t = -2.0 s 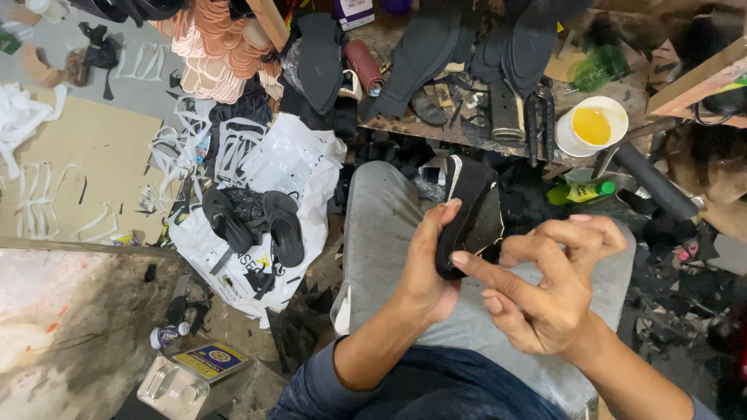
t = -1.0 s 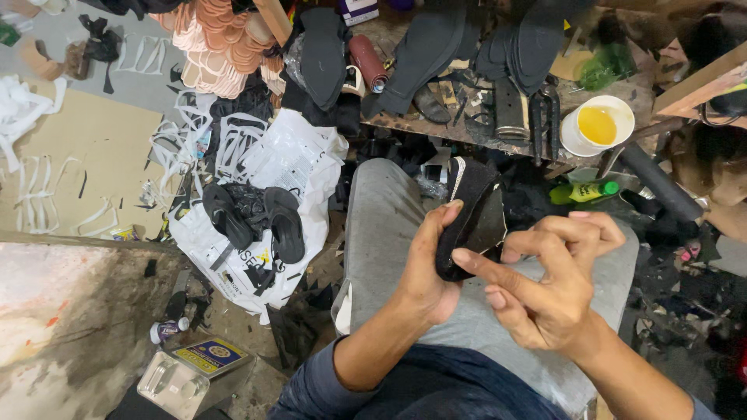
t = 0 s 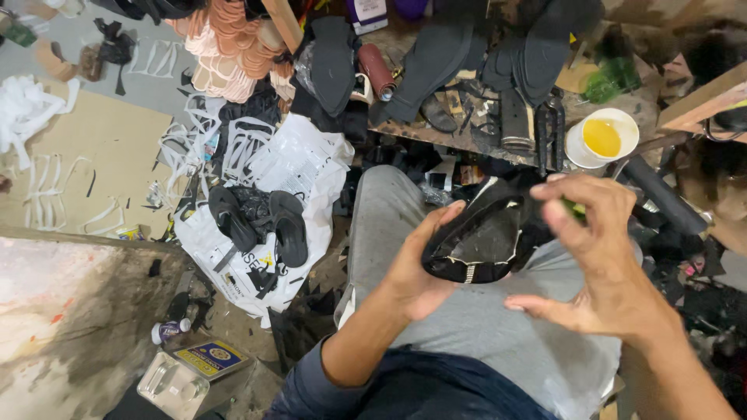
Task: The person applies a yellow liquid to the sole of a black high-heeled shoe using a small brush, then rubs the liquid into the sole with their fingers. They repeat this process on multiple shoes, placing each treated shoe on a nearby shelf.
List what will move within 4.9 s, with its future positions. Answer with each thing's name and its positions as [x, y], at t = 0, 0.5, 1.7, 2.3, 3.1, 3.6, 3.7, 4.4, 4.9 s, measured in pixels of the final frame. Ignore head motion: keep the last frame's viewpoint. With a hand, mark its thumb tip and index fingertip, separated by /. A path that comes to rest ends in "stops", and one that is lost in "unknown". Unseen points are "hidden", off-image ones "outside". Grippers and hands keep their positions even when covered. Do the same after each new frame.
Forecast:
black high-heeled shoe with rhinestone band: [479, 236] [446, 204] [470, 229] [464, 231] [462, 240] [466, 248] [460, 246] [446, 254] [463, 261]
left hand: [441, 207]/[472, 209] [397, 217]/[412, 210] [438, 246]/[443, 243] [435, 244]/[439, 242] [437, 241]/[441, 241] [436, 238]/[443, 238] [432, 237]/[439, 238] [415, 228]/[422, 236] [435, 228]/[444, 236]
right hand: [508, 298]/[530, 216] [516, 211]/[555, 141] [524, 252]/[500, 172] [493, 231]/[490, 166] [488, 231]/[484, 180] [476, 246]/[473, 199] [498, 244]/[489, 202] [582, 137]/[596, 152] [497, 263]/[483, 194]

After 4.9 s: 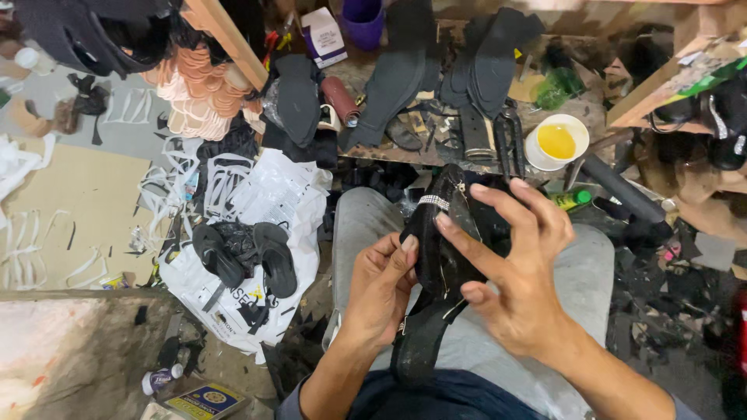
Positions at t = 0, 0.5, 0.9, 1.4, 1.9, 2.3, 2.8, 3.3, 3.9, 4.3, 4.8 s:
black high-heeled shoe with rhinestone band: [441, 273] [445, 281] [444, 287] [441, 288] [438, 292] [438, 292] [433, 280] [442, 285] [442, 261] [461, 249] [464, 252]
left hand: [410, 244]/[420, 250] [412, 245]/[419, 256] [410, 243]/[418, 257] [412, 243]/[421, 254] [408, 239]/[414, 255] [404, 235]/[421, 238] [398, 230]/[414, 236] [412, 240]/[423, 249] [409, 252]/[413, 254] [395, 302]/[441, 268] [422, 272]/[456, 257]
right hand: [463, 273]/[446, 207] [471, 283]/[450, 226] [474, 283]/[450, 230] [465, 296]/[441, 244] [459, 303]/[440, 258] [455, 304]/[436, 262] [447, 303]/[431, 271] [464, 280]/[439, 241] [483, 242]/[487, 156] [501, 207]/[507, 142] [503, 202]/[497, 148]

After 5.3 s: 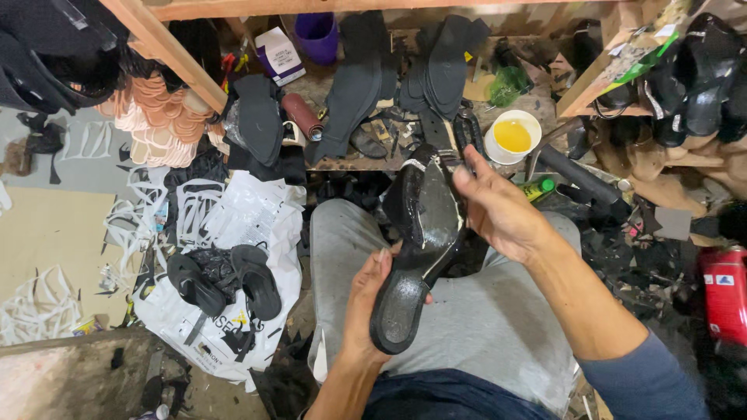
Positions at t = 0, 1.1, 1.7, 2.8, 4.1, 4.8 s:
black high-heeled shoe with rhinestone band: [420, 243] [413, 229] [410, 234] [407, 228] [408, 230] [407, 242]
left hand: [384, 257]/[406, 255] [382, 232]/[407, 232] [379, 235]/[407, 235] [374, 233]/[397, 234] [378, 235]/[399, 234] [376, 250]/[394, 243]
right hand: [467, 175]/[466, 148] [448, 253]/[424, 208] [429, 257]/[419, 213] [426, 290]/[410, 248] [422, 272]/[409, 242] [485, 132]/[514, 137]

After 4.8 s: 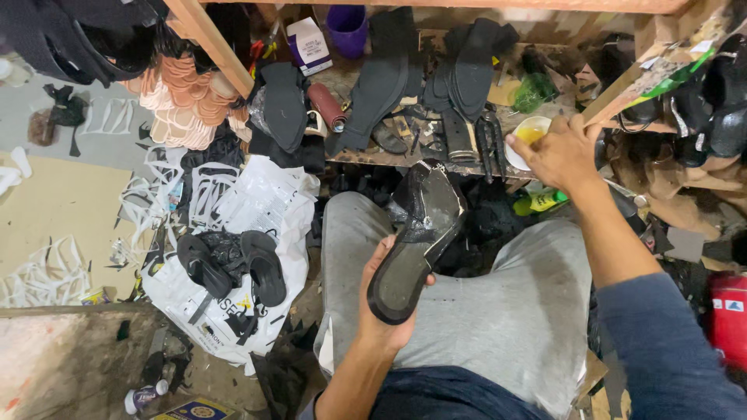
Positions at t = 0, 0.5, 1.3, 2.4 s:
black high-heeled shoe with rhinestone band: [420, 238] [447, 214] [444, 209] [451, 241]
left hand: [389, 244]/[408, 238] [414, 215]/[427, 214] [410, 208]/[423, 213] [416, 211]/[441, 222]
right hand: [505, 137]/[532, 144] [463, 275]/[437, 239] [440, 296]/[417, 247] [506, 239]/[493, 166]

